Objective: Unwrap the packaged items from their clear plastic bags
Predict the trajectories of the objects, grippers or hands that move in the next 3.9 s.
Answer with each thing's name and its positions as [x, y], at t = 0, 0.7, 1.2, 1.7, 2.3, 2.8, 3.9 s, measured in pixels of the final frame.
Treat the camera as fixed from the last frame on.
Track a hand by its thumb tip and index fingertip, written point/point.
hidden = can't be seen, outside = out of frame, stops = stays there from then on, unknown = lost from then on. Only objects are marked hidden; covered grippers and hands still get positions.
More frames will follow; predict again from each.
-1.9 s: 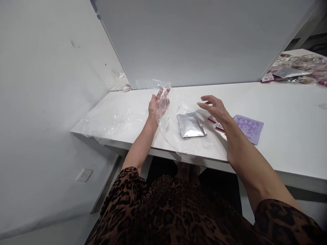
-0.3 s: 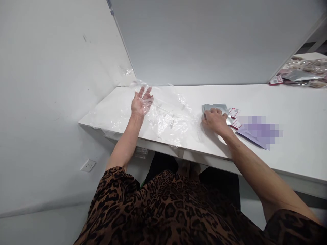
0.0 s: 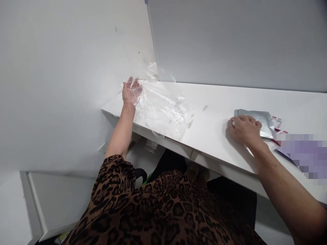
silver foil pouches: [255, 123] [255, 124] [255, 124] [261, 128] stops
large clear plastic bag: [158, 109] [147, 117] [144, 116] [173, 116] [247, 95] [236, 111] [193, 117]
left hand: [123, 81]/[131, 76] [130, 98]/[115, 91] [144, 110]/[138, 107] [175, 109]/[172, 110] [220, 108]/[208, 100] [199, 97]/[219, 109] [187, 138]/[189, 112]
right hand: [230, 123]/[230, 122] [227, 123]/[226, 125] [226, 124]/[226, 125] [184, 129]/[194, 100] [230, 99]/[264, 78] [220, 121]/[231, 106] [195, 114]/[206, 104]

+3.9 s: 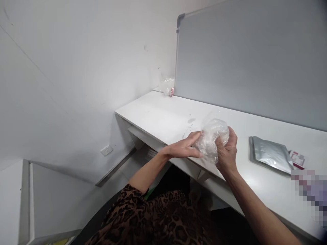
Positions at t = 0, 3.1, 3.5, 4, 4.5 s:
clear plastic outer bag: hidden [168, 93] [170, 98] [195, 128] [227, 139]
left hand: [209, 159]/[210, 131] [170, 98]/[168, 100] [171, 105]/[170, 106] [205, 142]/[205, 141] [219, 138]/[217, 135]
right hand: [216, 135]/[226, 126] [207, 164]/[207, 150] [205, 159]/[204, 147] [215, 148]/[215, 144] [232, 132]/[232, 133]

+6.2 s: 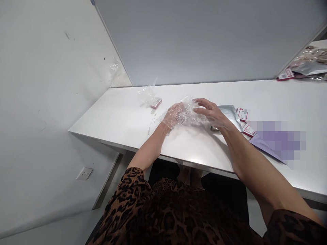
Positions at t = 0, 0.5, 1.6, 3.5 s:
right hand: [193, 110]/[192, 103] [194, 105]/[198, 105] [198, 101]/[204, 107] [197, 97]/[198, 103]

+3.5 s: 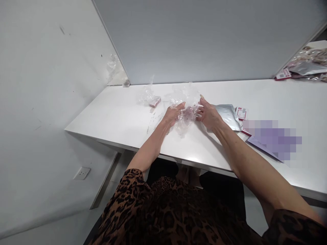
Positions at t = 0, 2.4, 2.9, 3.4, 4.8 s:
clear plastic outer bag: [186, 109] hidden [192, 100] [186, 99] [115, 113]
small clear packet with pink item: [191, 113] hidden hidden hidden [196, 119]
right hand: [197, 95]/[197, 102] [213, 92]/[220, 87] [194, 97]/[193, 104] unknown

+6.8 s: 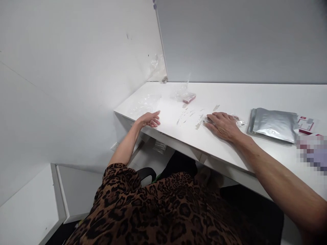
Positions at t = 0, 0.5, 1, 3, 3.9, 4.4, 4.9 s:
silver foil pouches: [273, 125] [273, 125] [273, 125] [273, 125] [273, 125] [275, 117] outside
small red and white box: [309, 142] [309, 142] [309, 142] [309, 142] [310, 156] [317, 145] [317, 145]
small clear packet with pink item: [237, 122] [235, 116] [244, 119] [252, 113] [249, 109] [238, 112] [239, 111]
small clear packet with brown item: [209, 120] [217, 119] [240, 118] [257, 104] [245, 105] [232, 101] [233, 100]
left hand: [159, 110]/[158, 117] [218, 117]/[214, 117] [268, 114]/[254, 126] [265, 110]/[252, 119] [259, 106]/[243, 115] [243, 97]/[234, 107] [245, 96]/[235, 108]
right hand: [206, 123]/[206, 118] [215, 121]/[213, 121] [268, 119]/[251, 120] unknown

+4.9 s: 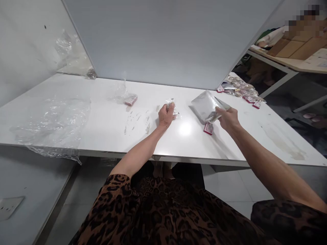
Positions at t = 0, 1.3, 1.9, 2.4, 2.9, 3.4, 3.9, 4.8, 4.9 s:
small red and white box: [203, 113] [203, 113] [203, 114] [209, 126] [211, 129] [211, 137] [214, 132] [236, 87] [238, 83]
small red and white box: [208, 128] [208, 128] [208, 128] [208, 128] [209, 132] [210, 141] [213, 136] [236, 89] [238, 85]
left hand: [176, 101]/[171, 110] [181, 105]/[175, 114] [178, 103]/[168, 113] [177, 103]/[168, 112] [178, 103]/[168, 112] [178, 102]/[170, 111] [176, 103]/[169, 112] [179, 106]/[173, 114] [179, 106]/[173, 114]
right hand: [213, 107]/[214, 105] [215, 101]/[215, 103] [197, 115]/[206, 113] [213, 133]/[205, 124] [209, 137]/[212, 130] [209, 145]/[210, 136] [214, 134]/[217, 136] unknown

